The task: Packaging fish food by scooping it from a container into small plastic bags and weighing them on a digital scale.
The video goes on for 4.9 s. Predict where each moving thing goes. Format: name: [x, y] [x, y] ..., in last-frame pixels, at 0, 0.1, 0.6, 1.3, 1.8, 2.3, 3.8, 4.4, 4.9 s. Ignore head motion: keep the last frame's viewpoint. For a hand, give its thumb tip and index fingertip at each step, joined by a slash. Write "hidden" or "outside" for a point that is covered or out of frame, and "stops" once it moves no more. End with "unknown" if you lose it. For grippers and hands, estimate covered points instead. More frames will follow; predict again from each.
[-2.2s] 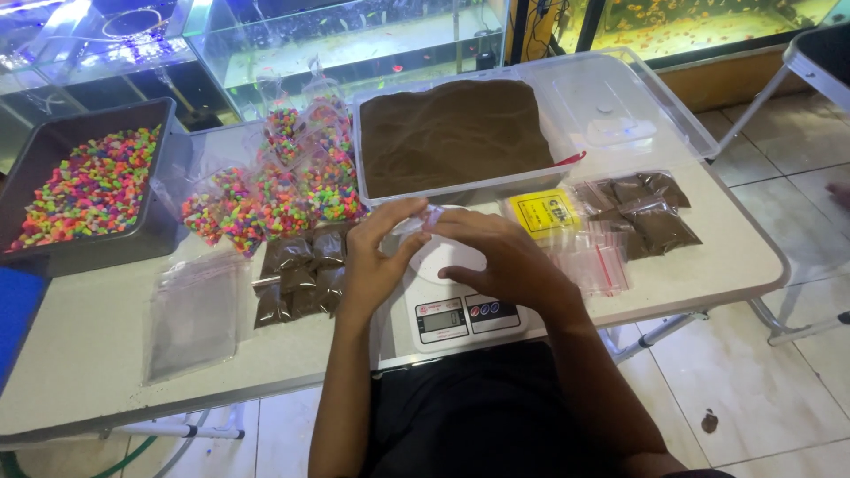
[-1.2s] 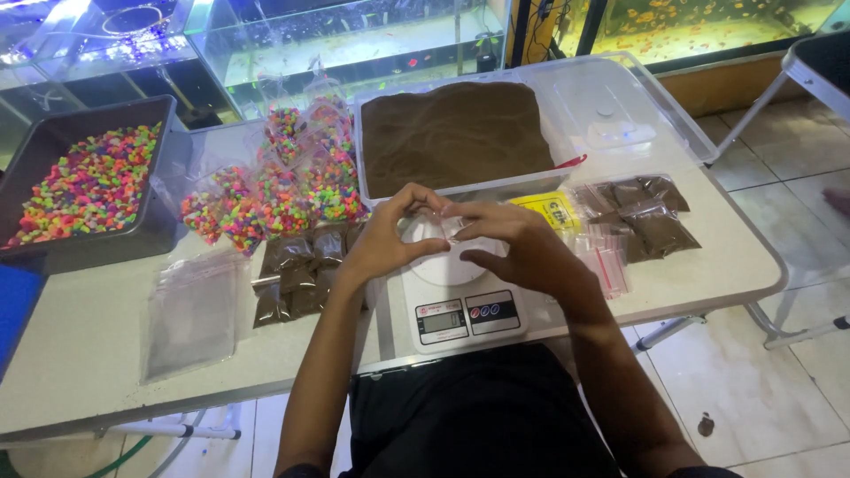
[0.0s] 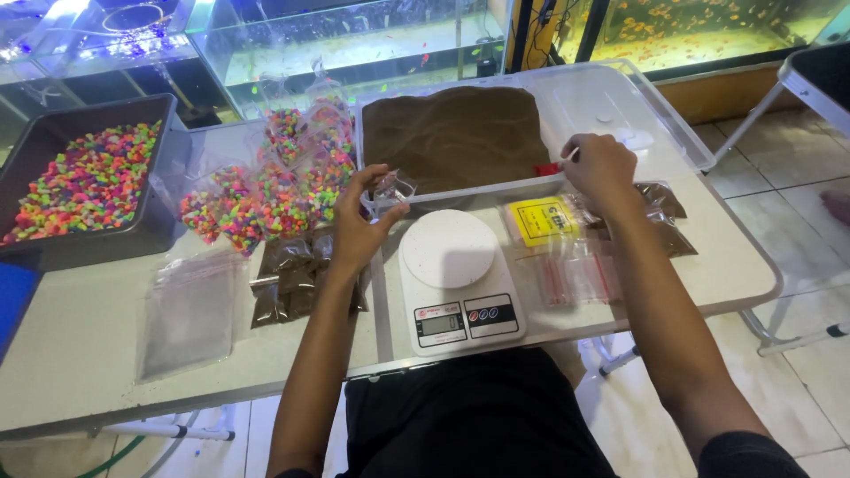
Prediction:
small clear zip bag: [390, 193] [391, 193] [388, 194] [385, 192] [395, 171] [395, 174] [407, 160] [410, 160] [397, 157]
red plastic measuring spoon: [554, 167] [547, 164] [507, 150] [475, 133] [475, 148] [469, 160] [447, 150] [422, 155] [454, 130]
left hand: [411, 207]/[386, 166] [412, 208]/[386, 167] [411, 207]/[385, 167] [407, 205]/[385, 168] [414, 189]/[396, 148] [413, 190]/[397, 152] [424, 177]/[409, 140] [426, 169]/[420, 137] [411, 162]/[399, 136]
right hand: [561, 168]/[564, 161] [554, 163]/[555, 156] [507, 149]/[505, 144] [496, 141]/[490, 134] [495, 141]/[491, 137] [478, 159]/[474, 155] [472, 148]/[469, 144] [453, 154]/[451, 161] [485, 129]/[481, 123]

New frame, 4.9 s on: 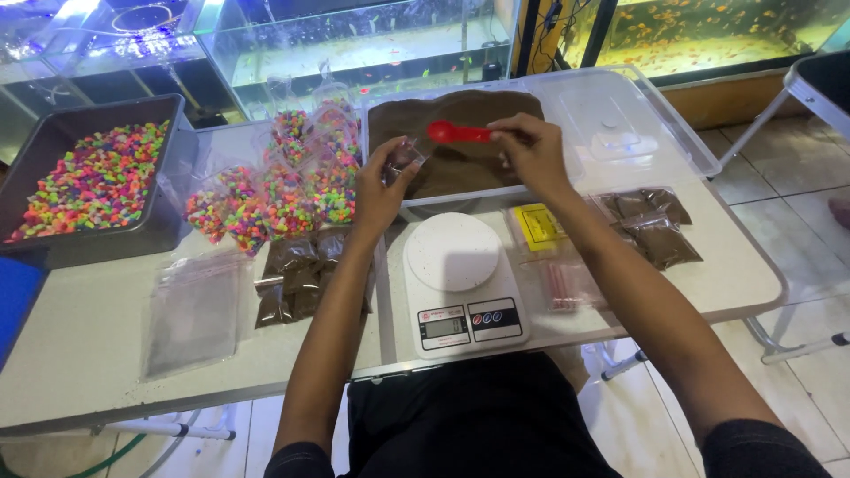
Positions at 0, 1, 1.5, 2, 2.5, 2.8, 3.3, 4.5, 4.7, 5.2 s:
small clear zip bag: [404, 159] [403, 167] [402, 167] [403, 168] [410, 161] [414, 158] [432, 170] [451, 215] [444, 213] [436, 200]
red plastic measuring spoon: [464, 134] [465, 154] [484, 132] [487, 133] [460, 143] [445, 151] [442, 147] [457, 197] [449, 197] [448, 185]
left hand: [417, 165]/[405, 138] [424, 175]/[405, 144] [423, 174]/[404, 146] [423, 175]/[404, 146] [429, 172]/[409, 140] [434, 168]/[416, 138] [416, 150]/[441, 145] [437, 194]/[469, 194] [442, 203]/[462, 200] [454, 237]/[441, 171]
right hand: [492, 133]/[488, 127] [483, 149]/[479, 146] [506, 132]/[501, 129] [510, 133]/[506, 130] [483, 139]/[480, 135] [465, 143]/[463, 139] [447, 132]/[435, 121] [458, 179]/[453, 176] [445, 187]/[445, 185] [461, 171]/[460, 165]

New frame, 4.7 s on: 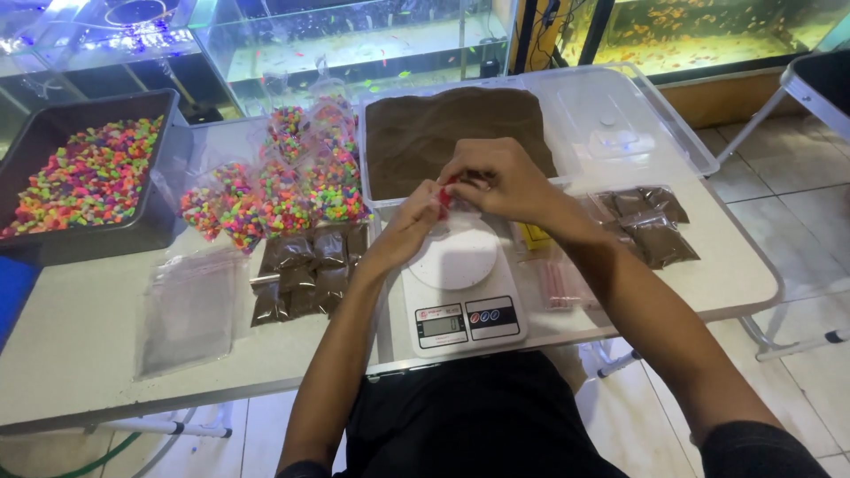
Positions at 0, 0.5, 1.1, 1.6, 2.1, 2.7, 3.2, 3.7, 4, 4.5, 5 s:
small clear zip bag: [440, 210] [431, 196] [434, 195] [428, 192] [403, 179] [394, 192] [392, 190] [385, 184] [387, 189] [391, 190] [394, 195]
red plastic measuring spoon: [445, 194] [444, 182] [450, 174] [437, 183] [481, 120] [504, 160] [514, 156] [508, 165] [476, 156] [503, 136] [517, 124]
left hand: [438, 200]/[458, 197] [450, 233]/[437, 167] [459, 224]/[448, 181] [458, 213]/[440, 169] [427, 190]/[396, 157] [415, 182]/[401, 164] [422, 195]/[393, 177] [408, 179]/[393, 172] [412, 185]/[395, 178] [411, 186]/[400, 172] [411, 188]/[403, 178]
right hand: [441, 184]/[440, 182] [457, 167]/[456, 161] [465, 159]/[463, 157] [447, 172]/[448, 170] [506, 128]/[512, 125] [519, 163]/[517, 154] [538, 153]/[539, 146] [521, 173]/[514, 168] [483, 154]/[482, 149] [521, 137]/[519, 133] [532, 129]/[531, 118]

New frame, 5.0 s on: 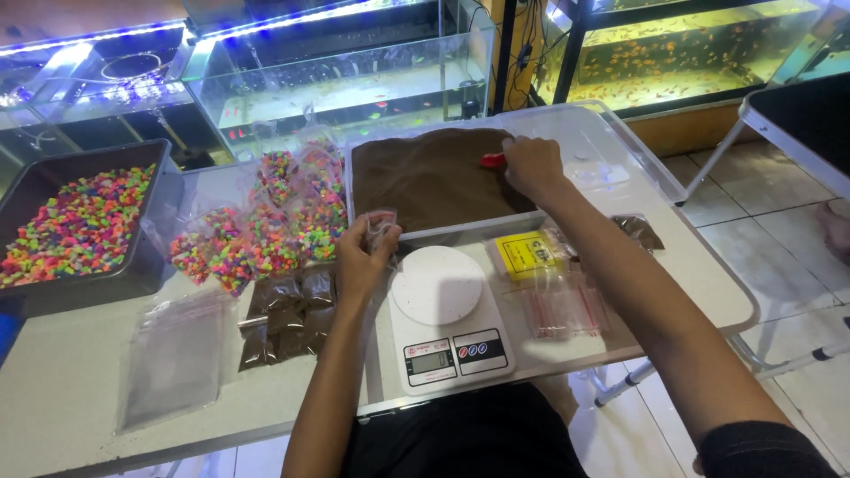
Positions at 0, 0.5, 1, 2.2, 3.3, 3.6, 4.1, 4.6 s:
small clear zip bag: [381, 232] [372, 228] [374, 227] [394, 192] [409, 208] [414, 222] [428, 272] [431, 297]
red plastic measuring spoon: [497, 161] [483, 164] [454, 181] [452, 164] [411, 189] [429, 200] [450, 252] [443, 286]
left hand: [398, 226]/[390, 216] [391, 224]/[382, 213] [394, 223]/[384, 216] [413, 190]/[397, 188] [423, 239]/[401, 174] [429, 243]/[423, 197] [440, 297]/[440, 243] [450, 316]/[441, 266]
right hand: [512, 165]/[510, 155] [497, 168]/[499, 163] [464, 184]/[464, 183] [462, 162]/[456, 168] [430, 173]/[425, 171] [430, 200]/[429, 187] [451, 251]/[452, 249] [448, 290]/[447, 289]

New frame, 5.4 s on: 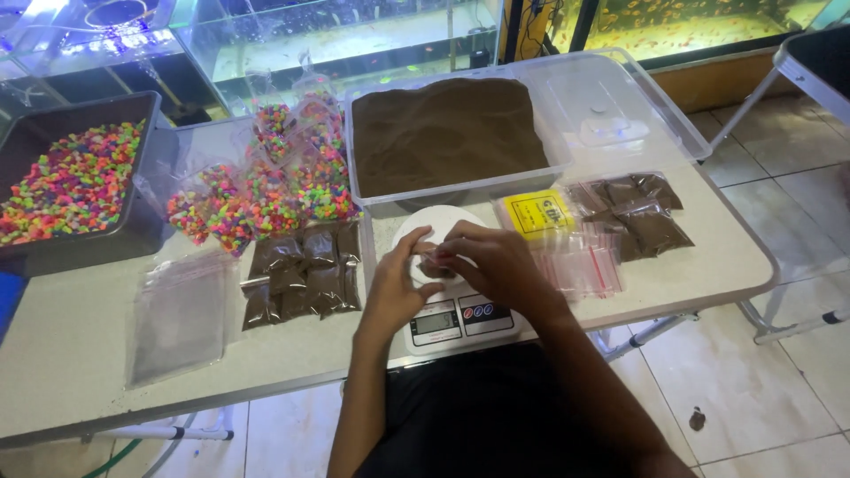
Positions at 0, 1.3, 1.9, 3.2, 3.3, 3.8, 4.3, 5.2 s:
small clear zip bag: [436, 262] [439, 250] [442, 243] [444, 238] [447, 236] [446, 219] [441, 219] [444, 210]
red plastic measuring spoon: [442, 255] [467, 219] [535, 143] [475, 121] [476, 116] [479, 119] [475, 128] [474, 196]
left hand: [443, 289]/[431, 228] [443, 272]/[425, 222] [471, 237]/[429, 205] [476, 240]/[459, 215] [477, 239]/[469, 219] [473, 226]/[460, 197] [466, 229]/[462, 196] [486, 229]/[447, 179]
right hand: [442, 257]/[438, 254] [477, 210]/[484, 208] [563, 126]/[563, 130] [493, 110]/[482, 108] [495, 107]/[484, 103] [504, 109]/[492, 106] [503, 119]/[491, 115] [502, 183]/[486, 182]

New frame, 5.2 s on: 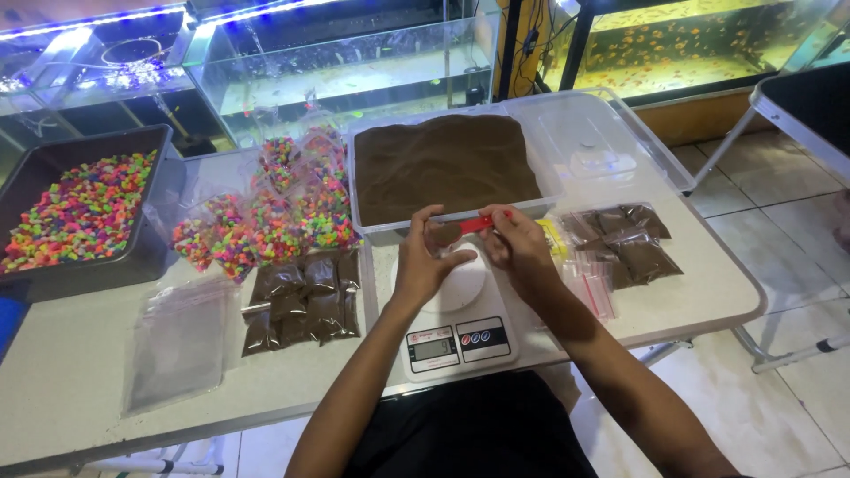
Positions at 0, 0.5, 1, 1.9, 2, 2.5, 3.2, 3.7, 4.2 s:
small clear zip bag: [442, 239] [443, 246] [438, 254] [433, 254] [432, 255] [433, 250] [434, 262] [436, 263] [427, 251]
red plastic measuring spoon: [471, 226] [459, 240] [458, 241] [510, 241] [514, 242] [512, 246] [515, 245] [508, 219] [500, 161]
left hand: [483, 257]/[445, 209] [471, 255]/[447, 210] [458, 279]/[442, 218] [436, 275]/[422, 206] [439, 282]/[420, 207] [438, 274]/[423, 207] [455, 282]/[441, 223] [457, 269]/[453, 248] [438, 251]/[439, 225]
right hand: [498, 213]/[482, 212] [454, 242]/[450, 234] [462, 241]/[454, 237] [546, 246]/[530, 239] [550, 248]/[534, 239] [547, 252]/[533, 243] [550, 247]/[536, 238] [541, 220]/[527, 214] [496, 162]/[500, 157]

